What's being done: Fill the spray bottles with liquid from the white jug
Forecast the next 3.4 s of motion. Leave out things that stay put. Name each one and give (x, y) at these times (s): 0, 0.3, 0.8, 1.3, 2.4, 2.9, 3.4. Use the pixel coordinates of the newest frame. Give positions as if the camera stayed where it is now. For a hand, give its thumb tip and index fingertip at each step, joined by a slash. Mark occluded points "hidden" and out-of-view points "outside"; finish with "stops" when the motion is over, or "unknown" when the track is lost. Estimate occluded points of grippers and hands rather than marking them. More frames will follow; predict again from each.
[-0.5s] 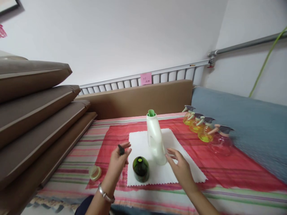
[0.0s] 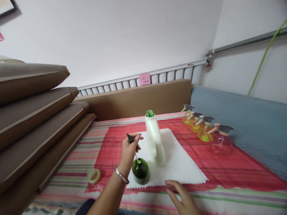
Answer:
black pump head with dip tube: (130, 139) (135, 146) (139, 157) (141, 158) (144, 159) stops
left hand: (141, 134)/(141, 136) (143, 143)/(144, 143) (146, 166)/(140, 152) (146, 174)/(140, 157) (149, 178)/(140, 158) stops
right hand: (168, 188)/(165, 183) (167, 196)/(163, 192) (153, 172)/(150, 165) (140, 165)/(138, 159) (140, 164)/(142, 159) (140, 164)/(142, 160) (141, 164)/(141, 157)

